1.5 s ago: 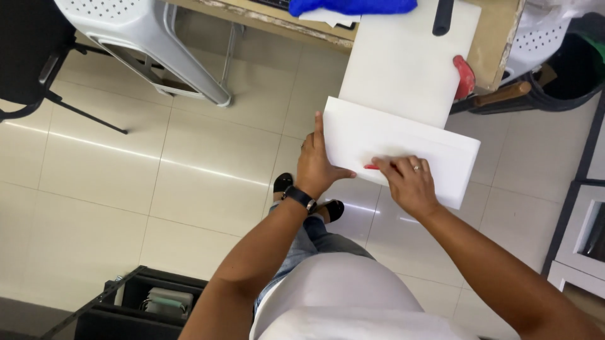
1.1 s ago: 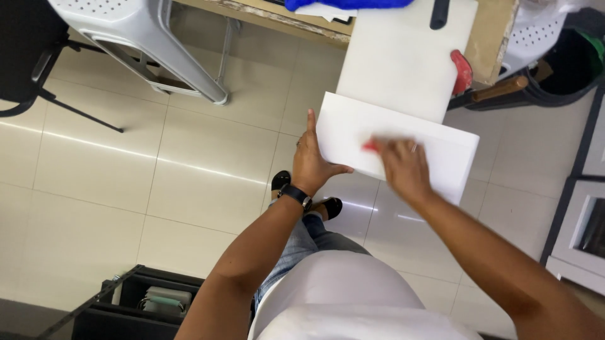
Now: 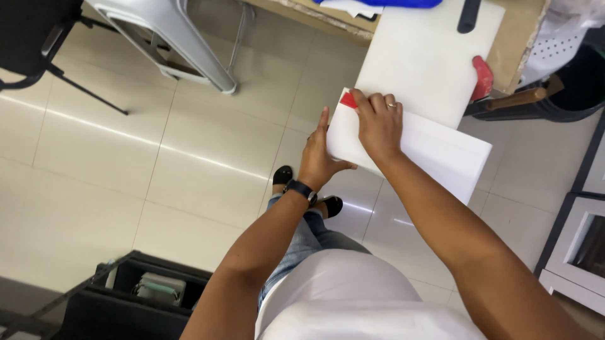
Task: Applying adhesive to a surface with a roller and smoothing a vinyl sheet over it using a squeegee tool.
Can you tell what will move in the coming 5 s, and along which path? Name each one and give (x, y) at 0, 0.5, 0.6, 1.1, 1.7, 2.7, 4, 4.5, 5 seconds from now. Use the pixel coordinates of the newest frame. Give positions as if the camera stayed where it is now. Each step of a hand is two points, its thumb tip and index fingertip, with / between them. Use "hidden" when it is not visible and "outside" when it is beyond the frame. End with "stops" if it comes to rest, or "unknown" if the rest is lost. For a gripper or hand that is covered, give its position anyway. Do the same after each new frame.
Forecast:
red squeegee: (351, 101) (402, 119) (395, 114) (361, 104) (468, 165) (468, 196) (381, 157) (384, 160) (341, 150)
left hand: (357, 171)/(324, 110) (356, 169)/(336, 124) (356, 169)/(336, 123) (355, 168)/(336, 123) (356, 169)/(337, 126) (352, 168)/(336, 127) (350, 165)/(337, 124) (346, 165)/(337, 127) (343, 163)/(337, 127)
right hand: (358, 113)/(353, 97) (407, 129)/(407, 110) (400, 126)/(399, 107) (368, 115)/(366, 95) (453, 167)/(479, 155) (447, 194)/(468, 189) (380, 173)/(393, 158) (368, 171)/(380, 159) (346, 165)/(357, 148)

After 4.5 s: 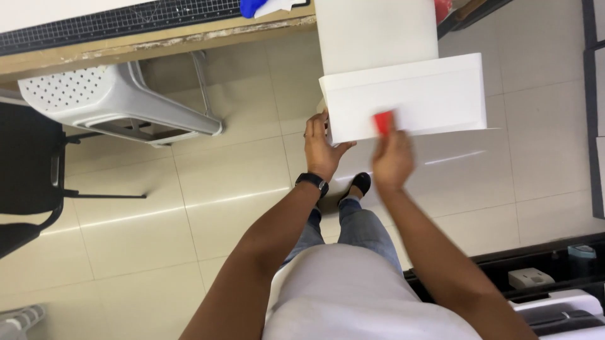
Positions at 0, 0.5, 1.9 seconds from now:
red squeegee: (384, 123) (340, 136) (333, 125)
left hand: (351, 145)/(326, 116) (348, 146)/(325, 116) (309, 122)/(322, 113)
right hand: (374, 141)/(380, 124) (352, 146)/(353, 126) (343, 123)/(333, 116)

